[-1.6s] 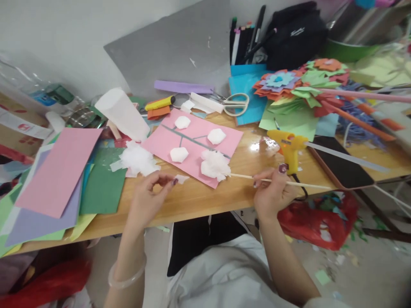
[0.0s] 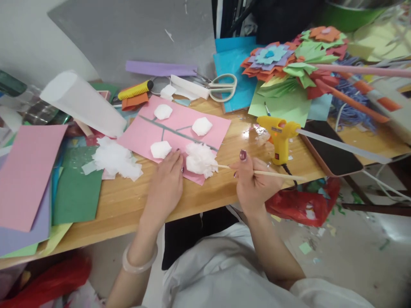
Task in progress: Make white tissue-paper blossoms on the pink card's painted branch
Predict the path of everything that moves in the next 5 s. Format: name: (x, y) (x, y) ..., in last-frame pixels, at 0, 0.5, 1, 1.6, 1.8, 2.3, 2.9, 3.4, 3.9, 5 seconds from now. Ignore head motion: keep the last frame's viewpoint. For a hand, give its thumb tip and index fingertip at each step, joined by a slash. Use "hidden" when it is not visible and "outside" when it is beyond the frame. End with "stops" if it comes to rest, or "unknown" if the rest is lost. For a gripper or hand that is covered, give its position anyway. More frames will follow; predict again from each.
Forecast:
wooden skewer: (260, 173) (263, 165) (264, 176) (277, 188) (278, 192) (281, 193) (294, 205) (259, 185) (242, 163) (252, 168)
small white tissue piece: hidden hidden hidden hidden (106, 178) (107, 177) (196, 172) (199, 160) hidden hidden
left hand: (180, 170)/(186, 155) (178, 172)/(184, 155) (177, 173)/(184, 156) (145, 182)/(151, 175) (114, 177)/(114, 173) (115, 170)/(115, 173) (196, 174)/(193, 176) (197, 163)/(197, 163) (178, 179)/(185, 159) (177, 180)/(183, 161)
right hand: (239, 156)/(228, 168) (255, 148)/(236, 162) (247, 157)/(230, 168) (275, 170)/(243, 177) (281, 177)/(245, 182) (281, 177)/(247, 186) (281, 184)/(249, 197) (237, 169)/(225, 176) (217, 151)/(214, 166) (231, 152)/(221, 165)

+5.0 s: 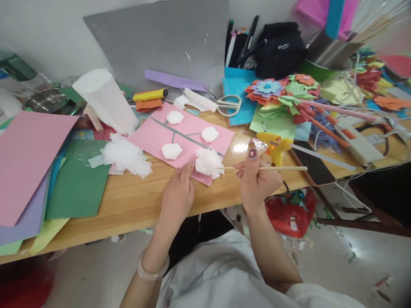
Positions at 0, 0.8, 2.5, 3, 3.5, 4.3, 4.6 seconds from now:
wooden skewer: (262, 169) (274, 169) (262, 189) (264, 186) (265, 183) (273, 172) (267, 174)
left hand: (187, 180)/(193, 162) (137, 175)/(137, 174) (186, 175)/(192, 163) (190, 180)/(194, 164) (189, 180)/(195, 163) (193, 178)/(196, 162) (194, 179)/(195, 164)
right hand: (247, 154)/(233, 166) (278, 157)/(256, 159) (242, 173)/(234, 180) unknown

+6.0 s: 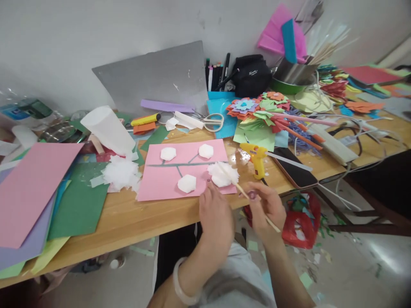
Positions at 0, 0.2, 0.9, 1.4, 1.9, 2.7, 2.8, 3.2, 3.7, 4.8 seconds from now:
wooden skewer: (249, 198) (229, 219) (194, 193) (204, 163) stops
yellow hot glue gun: (256, 155) (256, 155) (254, 154) (249, 165) (232, 168) (224, 167) (224, 167) (227, 170) stops
left hand: (220, 201)/(218, 188) (216, 200)/(222, 192) (200, 185)/(204, 192) (205, 174)/(208, 167) (209, 169)/(209, 171) stops
right hand: (249, 198)/(244, 189) (226, 213)/(226, 212) (247, 156)/(250, 157) (241, 171)/(250, 181) (220, 172)/(241, 186) (212, 173)/(237, 180) (213, 174)/(238, 181) (215, 177)/(242, 186) (213, 174)/(236, 183) (215, 175)/(242, 186)

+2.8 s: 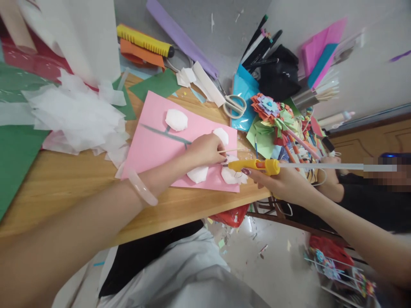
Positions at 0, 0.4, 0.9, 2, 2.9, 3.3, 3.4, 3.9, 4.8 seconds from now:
wooden skewer: (221, 152) (221, 153) (221, 153) (221, 153) (223, 152) (223, 151) (223, 151) (220, 148) (211, 144)
yellow hot glue gun: (256, 167) (256, 171) (255, 169) (257, 171) (263, 176) (264, 178) (265, 179) (266, 182) (254, 179)
left hand: (222, 160)/(221, 162) (222, 160)/(221, 162) (222, 161)/(220, 162) (222, 160)/(220, 162) (223, 158)/(219, 162) (222, 156)/(220, 160) (222, 154)/(220, 161) (223, 154)/(220, 161) (225, 144)/(224, 150)
right hand: (246, 171)/(259, 185) (243, 175)/(262, 191) (243, 171)/(255, 186) (244, 173)/(262, 191) (250, 176)/(272, 196) (251, 179)/(267, 198) (251, 179)/(266, 198) (251, 184)/(270, 203) (241, 180)/(268, 196)

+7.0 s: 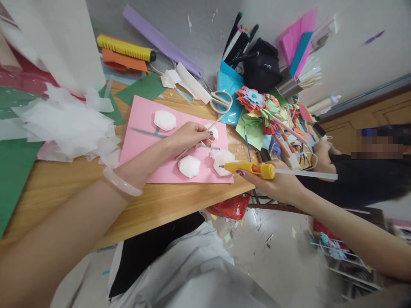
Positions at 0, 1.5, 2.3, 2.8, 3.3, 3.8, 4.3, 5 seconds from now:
yellow hot glue gun: (251, 169) (254, 172) (253, 168) (255, 171) (249, 172) (249, 178) (245, 181) (237, 163)
left hand: (211, 136)/(212, 143) (206, 125)/(210, 136) (205, 127)/(211, 136) (206, 127)/(210, 136) (207, 128)/(210, 136) stops
right hand: (239, 172)/(261, 187) (242, 174)/(259, 188) (242, 170)/(259, 185) (243, 170)/(255, 187) (236, 174)/(255, 190) (235, 180)/(259, 194) (232, 185)/(244, 193) (224, 166)/(247, 180)

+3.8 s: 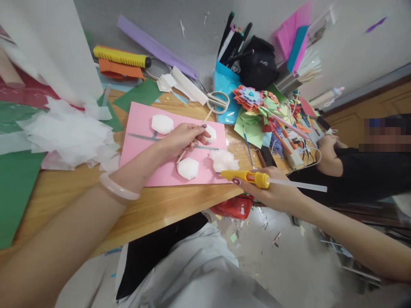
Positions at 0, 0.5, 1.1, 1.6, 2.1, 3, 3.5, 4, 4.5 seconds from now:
yellow hot glue gun: (247, 178) (244, 181) (235, 163) (234, 156) (236, 159) (240, 164) (234, 157) (234, 163) (237, 173)
right hand: (233, 180)/(258, 194) (230, 185)/(244, 192) (221, 167)/(245, 180) (220, 161)/(244, 175) unknown

